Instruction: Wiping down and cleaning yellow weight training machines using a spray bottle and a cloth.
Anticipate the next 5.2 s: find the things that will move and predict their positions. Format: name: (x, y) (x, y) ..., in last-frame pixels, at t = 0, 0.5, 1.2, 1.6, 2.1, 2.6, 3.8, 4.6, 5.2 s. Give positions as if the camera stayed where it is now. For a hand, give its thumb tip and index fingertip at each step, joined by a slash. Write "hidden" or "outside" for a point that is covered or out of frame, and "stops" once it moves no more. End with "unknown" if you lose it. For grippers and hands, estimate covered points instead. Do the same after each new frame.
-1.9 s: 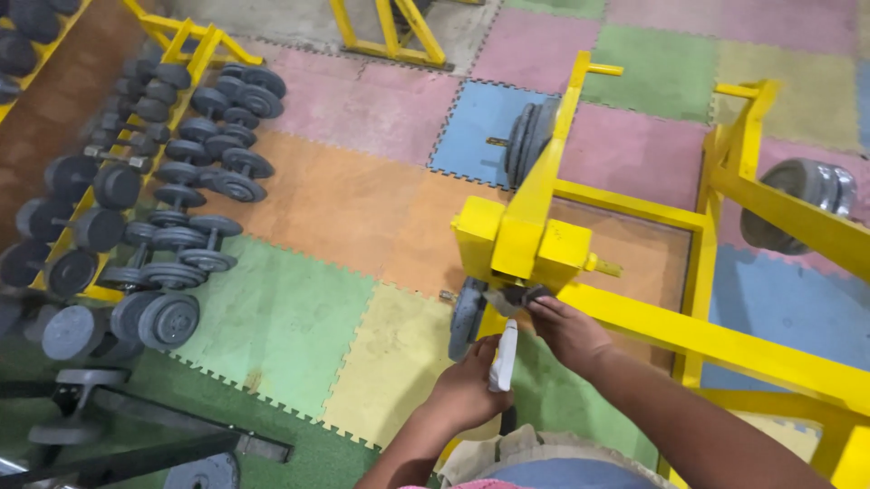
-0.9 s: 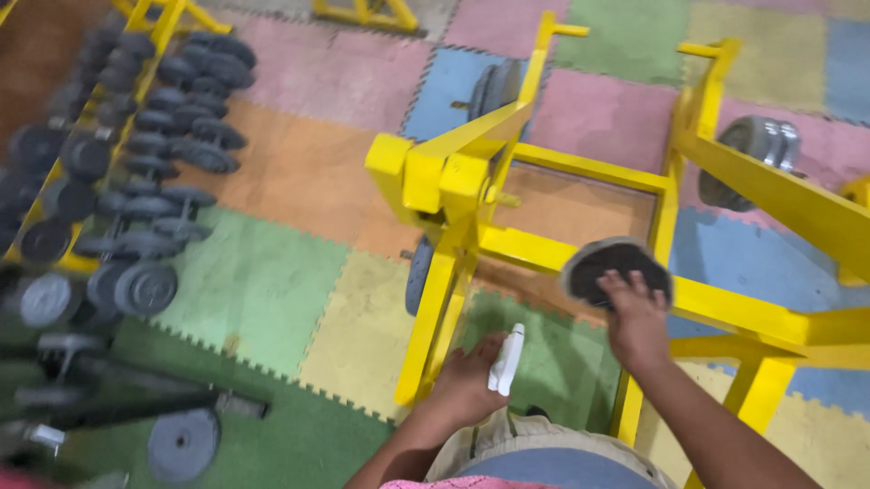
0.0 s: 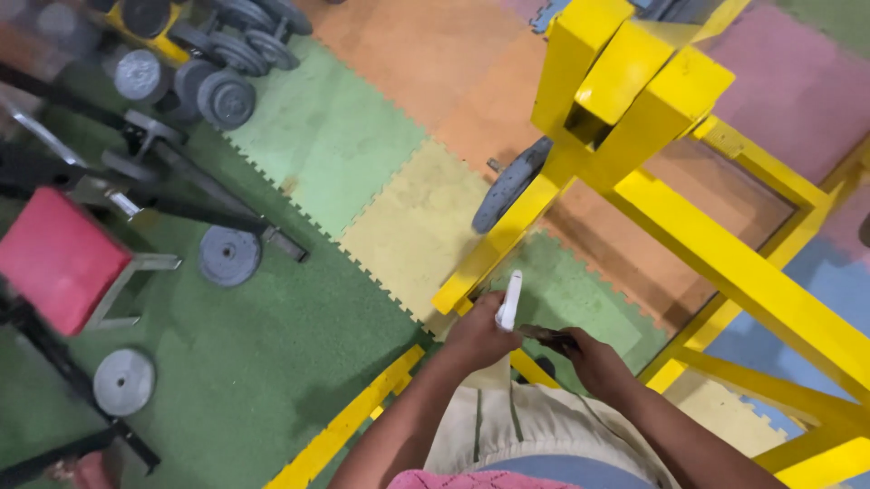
white spray bottle: (507, 308) (517, 262) (451, 286) (477, 281) (552, 302) (695, 392) (751, 449) (824, 446) (754, 378)
dark round cleaning cloth: (546, 337) (557, 272) (482, 263) (530, 204) (586, 298) (736, 381) outside (812, 481) outside
left hand: (517, 337)/(507, 295) (514, 290)/(507, 256) (455, 309)/(447, 273) (478, 305)/(472, 265) (542, 327)/(558, 279) (674, 409)/(718, 367) (719, 452)/(776, 430) (788, 446)/(830, 423) (727, 390)/(773, 351)
right hand: (570, 348)/(562, 335) (566, 283)/(565, 269) (485, 293)/(466, 274) (533, 237)/(512, 213) (596, 307)/(593, 298) (781, 397)/(766, 382) outside outside outside

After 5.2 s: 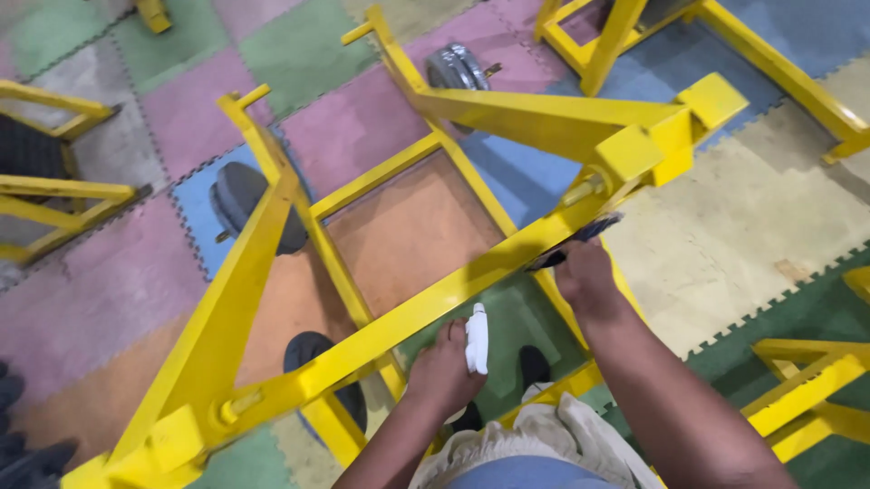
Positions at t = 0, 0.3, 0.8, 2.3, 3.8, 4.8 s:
white spray bottle: (476, 345) (435, 363) (367, 417) (434, 381) (348, 418) (458, 390)
dark round cleaning cloth: (576, 240) (470, 307) (472, 304) (523, 264) (333, 344) (544, 318)
left hand: (480, 372)/(460, 321) (441, 393)/(415, 340) (374, 439)/(352, 396) (445, 413)/(426, 356) (361, 429)/(327, 390) (460, 419)/(445, 354)
right hand: (567, 250)/(565, 235) (467, 320)/(463, 311) (471, 283)/(467, 274) (523, 309)/(519, 277) (339, 371)/(325, 353) (557, 318)/(564, 297)

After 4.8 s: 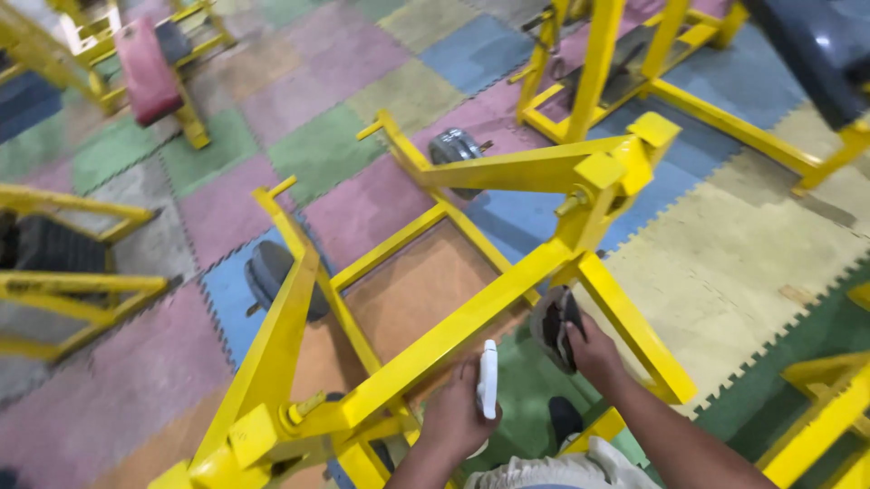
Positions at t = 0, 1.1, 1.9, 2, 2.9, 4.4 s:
white spray bottle: (488, 383) (610, 327) (597, 290) (595, 293) (587, 286) (608, 294)
dark round cleaning cloth: (556, 327) (654, 335) (617, 248) (615, 223) (586, 244) (607, 185)
left hand: (493, 408)/(473, 353) (620, 357)/(597, 308) (611, 310)/(581, 270) (610, 312)/(576, 271) (599, 305)/(568, 263) (628, 314)/(598, 260)
right hand: (567, 325)/(571, 307) (669, 331)/(659, 325) (639, 238)/(621, 235) (632, 210)/(611, 207) (590, 221)/(576, 212) (601, 231)/(607, 185)

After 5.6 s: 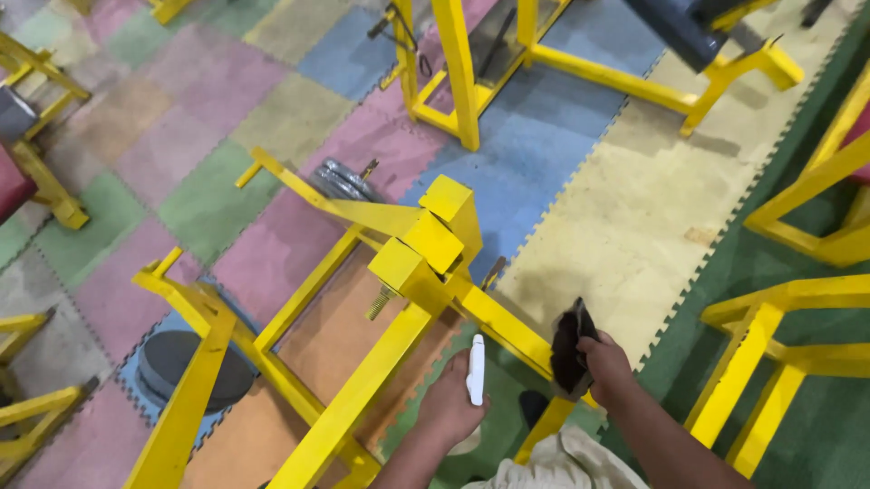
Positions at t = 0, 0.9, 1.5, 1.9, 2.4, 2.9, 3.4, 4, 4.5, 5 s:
white spray bottle: (476, 375) (516, 345) (530, 334) (536, 326) (533, 327) (526, 317) (518, 344) (483, 459) outside outside
dark round cleaning cloth: (574, 348) (553, 309) (567, 295) (554, 282) (619, 338) (529, 273) (560, 323) (539, 424) outside outside
left hand: (484, 402)/(466, 349) (519, 357)/(507, 321) (533, 343)/(519, 308) (538, 337)/(527, 298) (541, 340)/(530, 325) (534, 328)/(523, 298) (526, 358)/(514, 318) (488, 484)/(483, 419) outside outside
right hand: (580, 341)/(575, 335) (546, 340)/(543, 307) (548, 315)/(559, 288) (547, 315)/(538, 283) (621, 354)/(630, 334) (519, 311)/(510, 276) (565, 353)/(542, 322) (542, 415)/(536, 393) outside/(513, 466) outside

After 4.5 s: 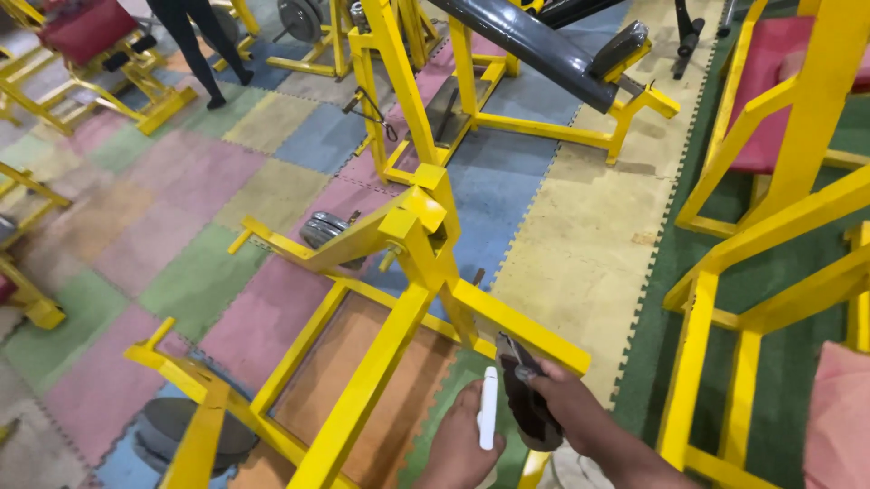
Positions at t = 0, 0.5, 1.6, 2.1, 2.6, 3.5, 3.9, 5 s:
white spray bottle: (488, 412) (473, 420) (484, 411) (477, 402) (458, 375) (466, 303) (469, 294) (459, 290)
dark round cleaning cloth: (526, 391) (514, 400) (518, 400) (523, 401) (507, 375) (521, 307) (520, 299) (518, 298)
left hand: (498, 437)/(482, 379) (485, 443)/(469, 383) (491, 439)/(482, 378) (487, 432)/(471, 375) (482, 392)/(445, 345) (487, 317)/(452, 284) (486, 310)/(457, 273) (477, 306)/(448, 270)
right hand: (530, 379)/(514, 365) (517, 382)/(500, 369) (524, 381)/(504, 368) (526, 381)/(507, 368) (517, 357)/(498, 348) (533, 289)/(518, 287) (531, 283)/(514, 281) (528, 280)/(510, 276)

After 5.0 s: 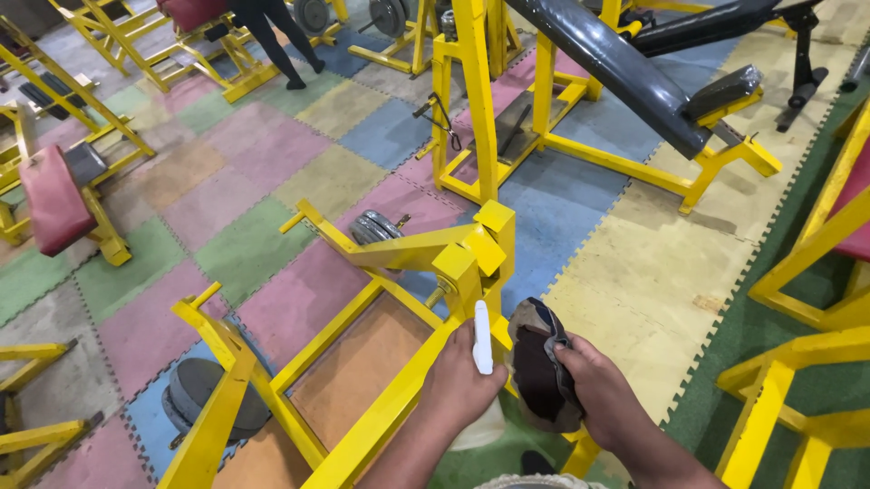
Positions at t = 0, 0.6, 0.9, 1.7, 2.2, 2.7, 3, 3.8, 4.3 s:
white spray bottle: (483, 344) (468, 341) (459, 341) (422, 340) (422, 336) (423, 336) (416, 343) stops
dark round cleaning cloth: (544, 364) (539, 364) (515, 269) (465, 231) (447, 230) (457, 237) (462, 232) (440, 249) (434, 254)
left hand: (498, 366)/(475, 318) (486, 361)/(457, 319) (476, 359)/(451, 320) (444, 352)/(415, 318) (440, 346)/(418, 316) (439, 344)/(419, 313) (436, 352)/(411, 317) (440, 358)/(426, 329) (439, 362)/(421, 317)
right hand: (558, 349)/(540, 337) (553, 348)/(536, 333) (519, 303)/(511, 269) (422, 266)/(434, 263) (418, 270)/(416, 251) (415, 284)/(419, 267) (425, 267)/(431, 263) (430, 290)/(419, 286) (422, 295)/(425, 294)

